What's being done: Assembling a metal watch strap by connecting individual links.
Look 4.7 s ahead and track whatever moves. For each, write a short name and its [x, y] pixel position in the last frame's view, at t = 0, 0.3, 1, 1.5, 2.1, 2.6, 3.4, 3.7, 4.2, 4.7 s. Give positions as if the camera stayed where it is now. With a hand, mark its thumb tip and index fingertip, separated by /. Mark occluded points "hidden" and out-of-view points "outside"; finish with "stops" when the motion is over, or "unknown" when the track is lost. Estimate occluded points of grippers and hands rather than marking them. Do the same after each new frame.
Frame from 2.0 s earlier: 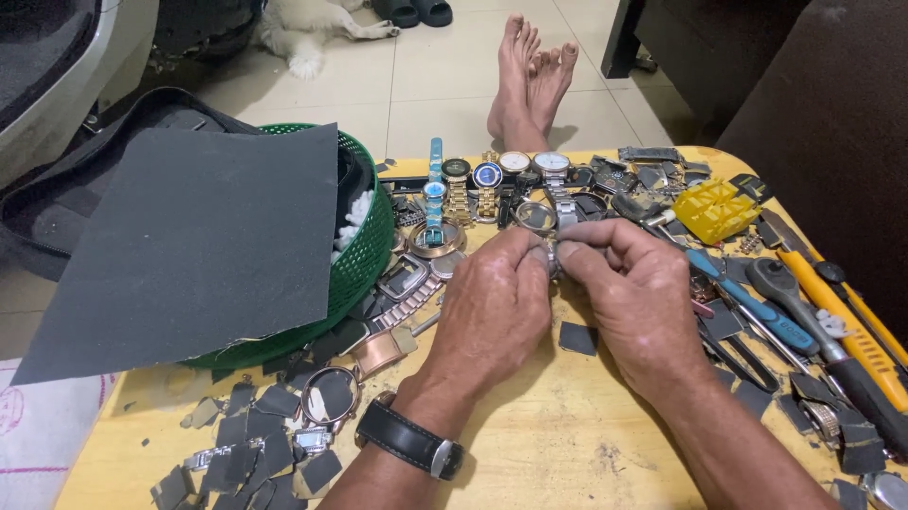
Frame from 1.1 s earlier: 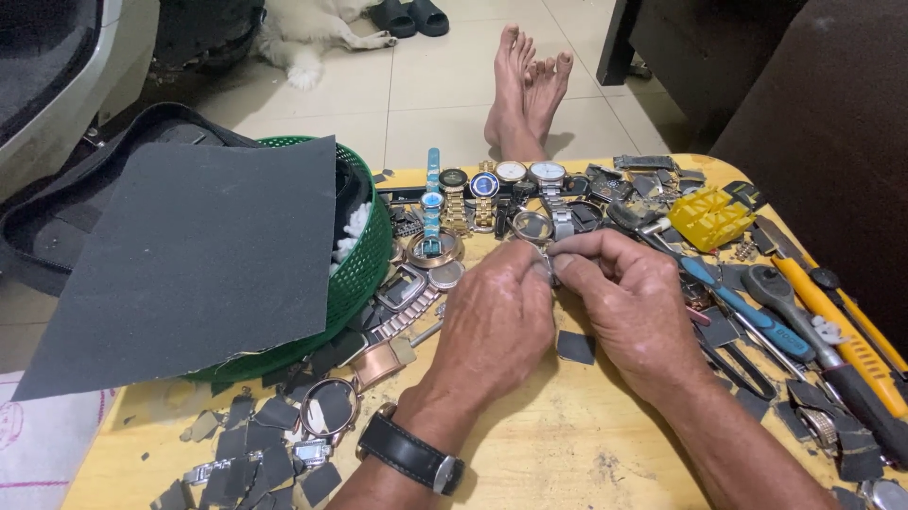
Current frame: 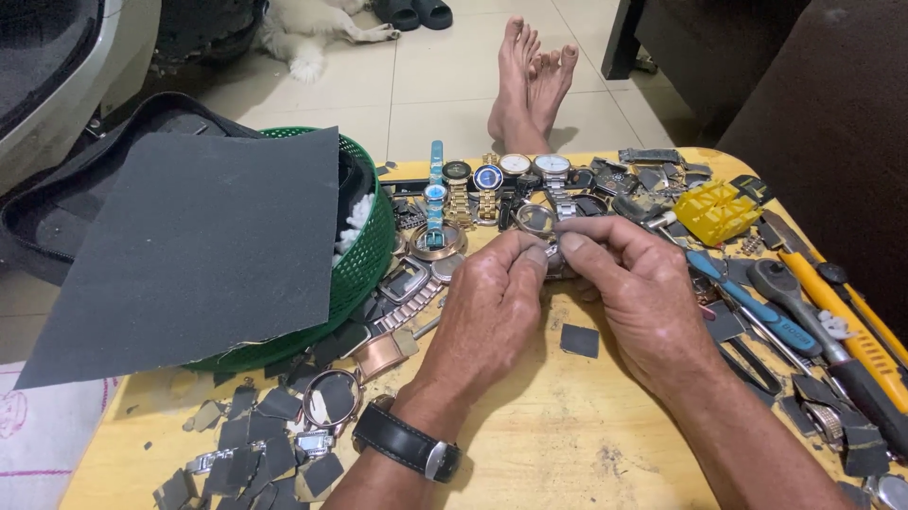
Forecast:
small dark sandpaper piece: [555, 227] [554, 231] [553, 240] hidden hidden hidden hidden [586, 234] [578, 225] [568, 226]
right hand: [563, 243]/[553, 222] [554, 245]/[542, 238] [561, 251]/[546, 255] [567, 241]/[560, 229] [567, 241]/[560, 229] [573, 231]/[565, 221] [565, 235]/[549, 258] [600, 224]/[582, 236] [593, 228]/[580, 217] [563, 241]/[551, 237]

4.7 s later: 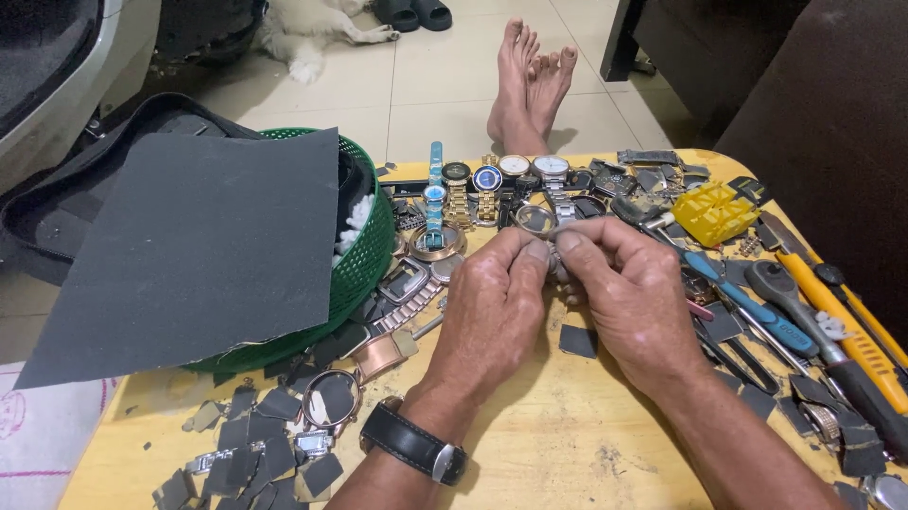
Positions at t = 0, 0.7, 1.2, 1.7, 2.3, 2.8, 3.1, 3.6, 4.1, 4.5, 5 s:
small dark sandpaper piece: [568, 226] [555, 227] [548, 241] [556, 236] [552, 234] [549, 233] [559, 239] stops
left hand: [530, 248]/[559, 273] [534, 245]/[564, 273] [530, 249]/[561, 275] [545, 250]/[577, 278] [538, 249]/[565, 269] [529, 243]/[556, 256] [541, 254]/[568, 261] [547, 261]/[573, 265] stops
right hand: [563, 242]/[551, 237] [569, 236]/[563, 222] [554, 244]/[539, 241] [567, 236]/[555, 234] [575, 241]/[573, 227] [556, 249]/[552, 233] [566, 237]/[566, 226] [576, 239]/[588, 220] [571, 238]/[584, 222] [580, 240]/[590, 218] [572, 240]/[584, 224]

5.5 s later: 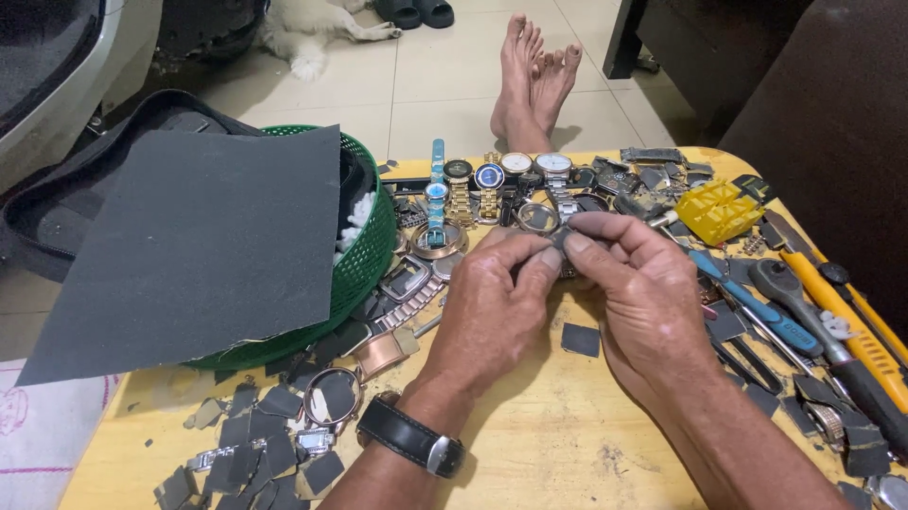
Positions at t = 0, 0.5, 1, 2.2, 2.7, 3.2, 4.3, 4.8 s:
left hand: [547, 257]/[568, 263] [548, 258]/[569, 266] [546, 253]/[564, 273] [544, 258]/[556, 279] [542, 258]/[552, 281] [553, 260]/[555, 288] stops
right hand: [571, 239]/[578, 219] [570, 241]/[576, 218] [571, 243]/[578, 225] [573, 247]/[562, 235] [570, 249]/[560, 237] [573, 241]/[565, 228] [580, 249]/[576, 223] [578, 249]/[577, 225]

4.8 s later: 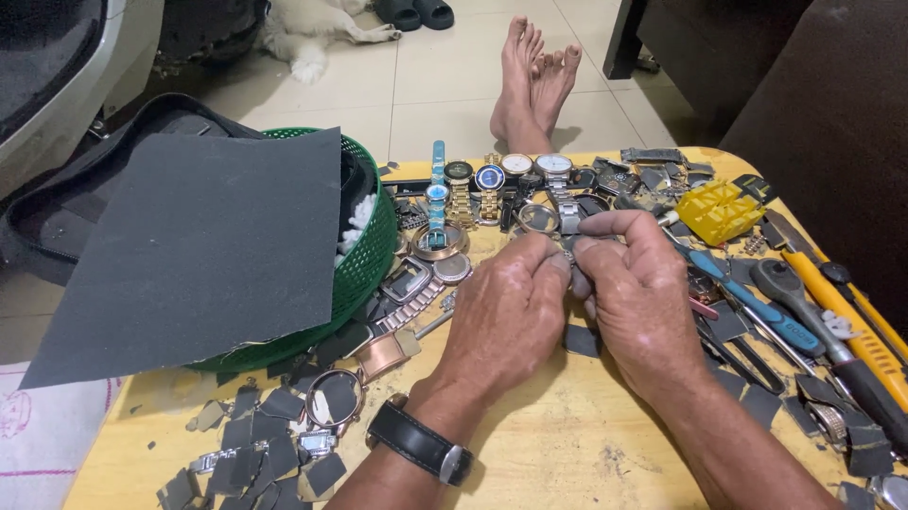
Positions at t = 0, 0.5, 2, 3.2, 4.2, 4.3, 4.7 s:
left hand: [554, 263]/[555, 292] [550, 260]/[552, 288] [548, 254]/[561, 274] [550, 260]/[560, 276] [543, 270]/[557, 290] [540, 260]/[559, 286] [543, 263]/[555, 280]
right hand: [581, 249]/[580, 225] [579, 248]/[576, 224] [581, 246]/[572, 230] [576, 256]/[580, 235] [573, 252]/[569, 235] [578, 249]/[565, 232] [572, 257]/[562, 243]

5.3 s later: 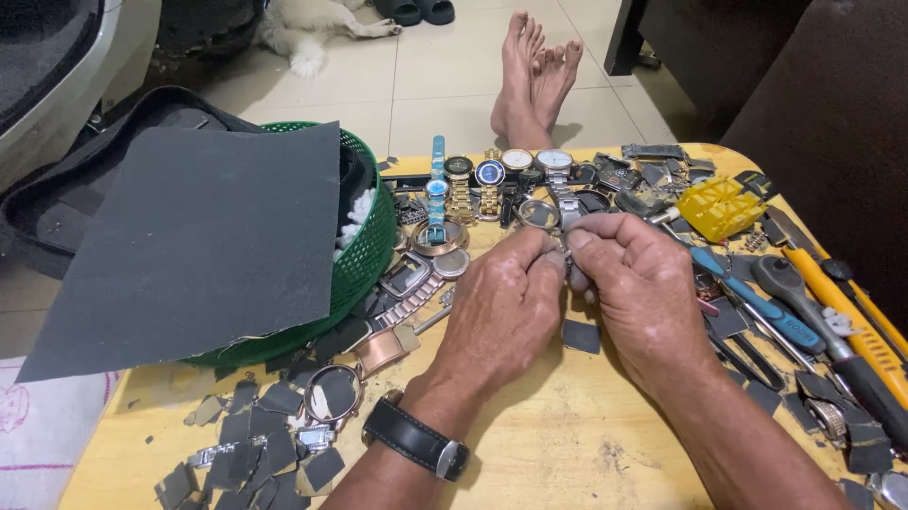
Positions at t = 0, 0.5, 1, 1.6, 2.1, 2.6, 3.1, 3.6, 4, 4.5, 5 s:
silver watch with metal link strap: [565, 255] [556, 256] [555, 257] [554, 256] [553, 255] [561, 243] [566, 243] [572, 244] stops
left hand: [549, 263]/[556, 281] [533, 255]/[549, 280] [533, 258]/[552, 282] [533, 254]/[551, 277] [537, 239]/[549, 269] [557, 254]/[553, 279] [558, 253]/[572, 250] [561, 259]/[580, 248] [564, 256]/[580, 253] stops
right hand: [576, 246]/[567, 227] [570, 250]/[566, 233] [569, 247]/[566, 236] [571, 252]/[564, 235] [571, 250]/[564, 231] [575, 245]/[564, 233] [577, 244]/[569, 224] [585, 240]/[581, 217] [583, 227]/[567, 244] [589, 231]/[572, 232] [594, 232]/[572, 222]

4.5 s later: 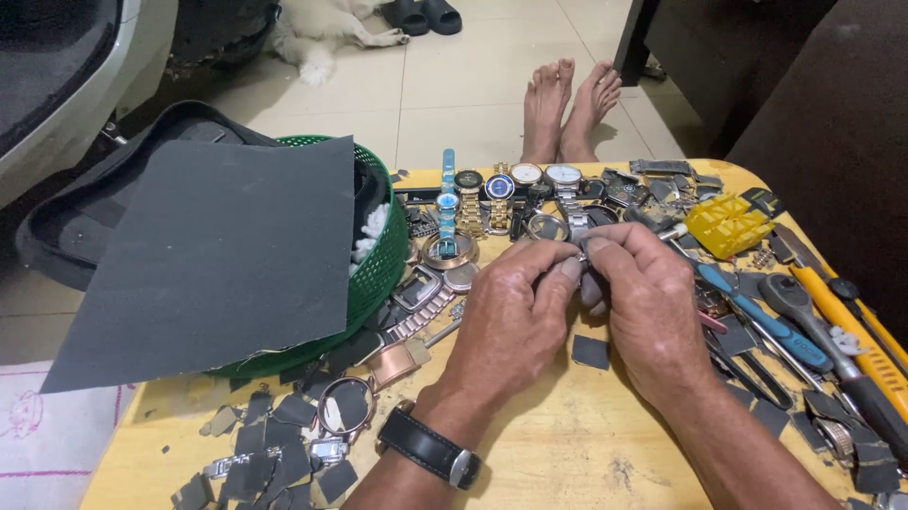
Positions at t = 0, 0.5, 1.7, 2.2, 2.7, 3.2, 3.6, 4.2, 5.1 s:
silver watch with metal link strap: [583, 261] [581, 259] [568, 270] [574, 271] [569, 273] [563, 271] [574, 271] stops
small dark sandpaper piece: [582, 242] [582, 246] [564, 249] [569, 245] [569, 253] stops
left hand: [571, 270]/[587, 269] [570, 267]/[585, 271] [550, 271]/[562, 256] [554, 273]/[572, 263] [556, 260]/[562, 287] [549, 260]/[563, 278] [556, 262]/[568, 281] [557, 268]/[574, 278] [560, 266]/[576, 278]
right hand: [592, 247]/[575, 248] [596, 248]/[574, 238] [582, 260]/[590, 246] [585, 260]/[577, 244] [583, 268]/[580, 246] [575, 268]/[571, 245] [589, 264]/[584, 238] [596, 259]/[594, 232] [589, 264]/[592, 241]

